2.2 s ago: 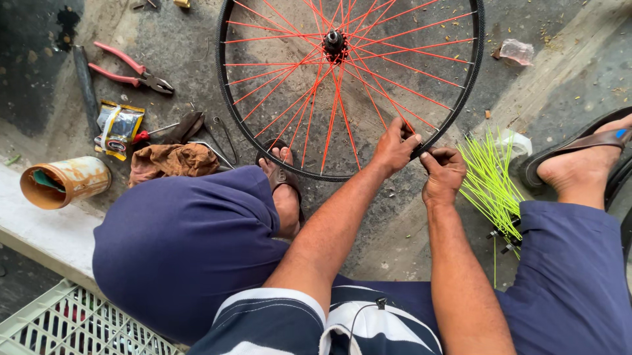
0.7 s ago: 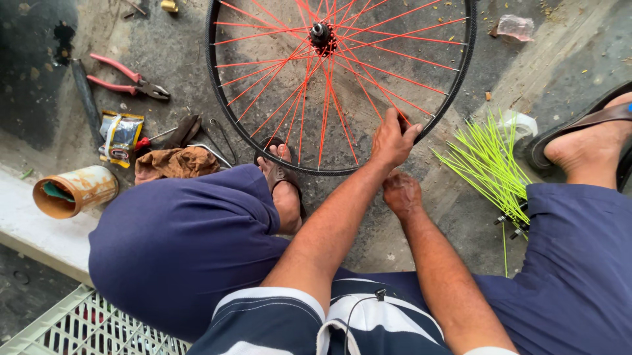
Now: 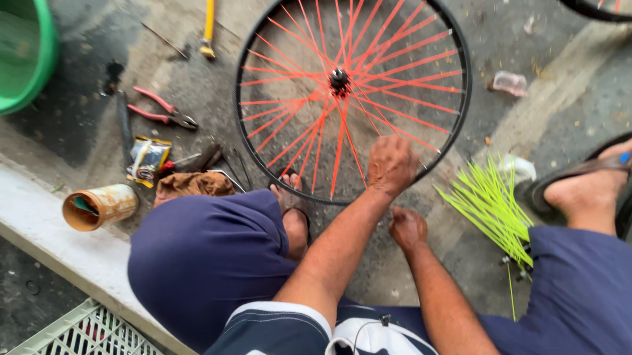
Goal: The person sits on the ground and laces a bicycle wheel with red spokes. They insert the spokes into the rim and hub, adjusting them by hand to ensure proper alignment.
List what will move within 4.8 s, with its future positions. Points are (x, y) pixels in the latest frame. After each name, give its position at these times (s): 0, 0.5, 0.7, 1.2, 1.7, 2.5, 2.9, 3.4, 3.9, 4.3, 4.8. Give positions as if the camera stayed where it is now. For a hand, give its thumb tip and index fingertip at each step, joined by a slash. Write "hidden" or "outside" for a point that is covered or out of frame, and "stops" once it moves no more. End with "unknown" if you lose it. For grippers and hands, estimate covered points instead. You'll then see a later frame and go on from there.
small dark spoke tool: hidden (410, 202) (414, 198) (410, 196) (409, 190) (407, 187) (414, 192) (419, 194) (420, 192) stops
left hand: (418, 159)/(410, 150) (414, 179)/(419, 179) (415, 179)/(419, 177) (420, 172)/(421, 167) (351, 135)/(340, 129) (352, 159)/(342, 126) (391, 176)/(388, 174) (410, 169)/(404, 166) stops
right hand: (395, 218)/(397, 219) (413, 195)/(410, 191) (417, 192)/(414, 187) (413, 188)/(408, 188) (413, 185)/(406, 181) (410, 187)/(403, 186) (413, 186)/(410, 183) (420, 187)/(422, 182) stops

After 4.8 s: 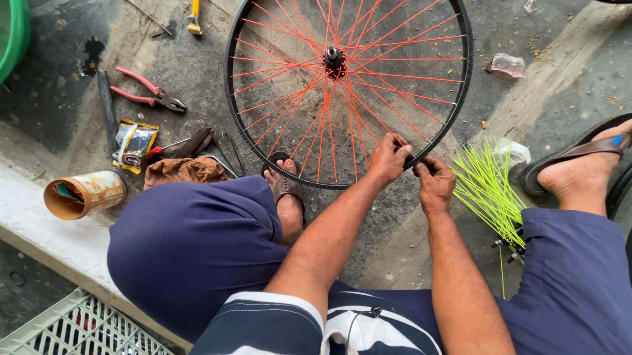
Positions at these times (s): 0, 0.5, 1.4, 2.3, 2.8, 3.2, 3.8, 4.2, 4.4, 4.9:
left hand: (409, 146)/(402, 143) (414, 166)/(409, 157) (411, 159)/(407, 156) (412, 158)/(407, 157) (410, 155)/(408, 157) (413, 157)/(409, 157) (410, 139)/(408, 127) (375, 134)/(365, 135) (385, 164)/(382, 158) (396, 151)/(390, 145)
right hand: (417, 162)/(419, 157) (416, 164)/(418, 159) (412, 167)/(415, 159) (422, 170)/(421, 161) (423, 169)/(424, 164) (420, 167)/(418, 163) (419, 163)/(419, 160) (418, 161)/(419, 157) (420, 160)/(421, 157) (404, 168)/(412, 164)

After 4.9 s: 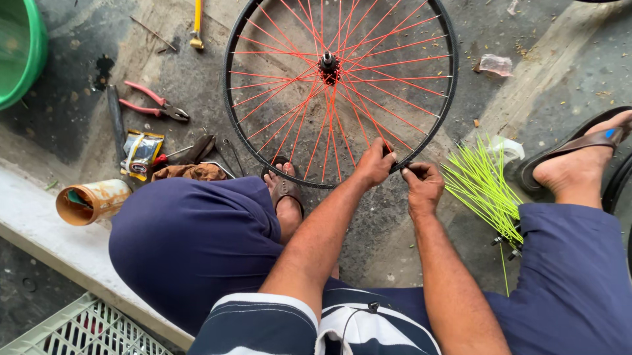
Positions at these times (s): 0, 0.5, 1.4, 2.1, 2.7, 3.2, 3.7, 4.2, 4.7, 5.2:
left hand: (395, 154)/(389, 148) (395, 153)/(389, 148) (397, 151)/(391, 147) (403, 157)/(408, 150) (406, 162)/(410, 147) (405, 162)/(412, 148) (398, 161)/(404, 160) (400, 159)/(403, 158) (404, 159)/(400, 159) (408, 158)/(400, 157)

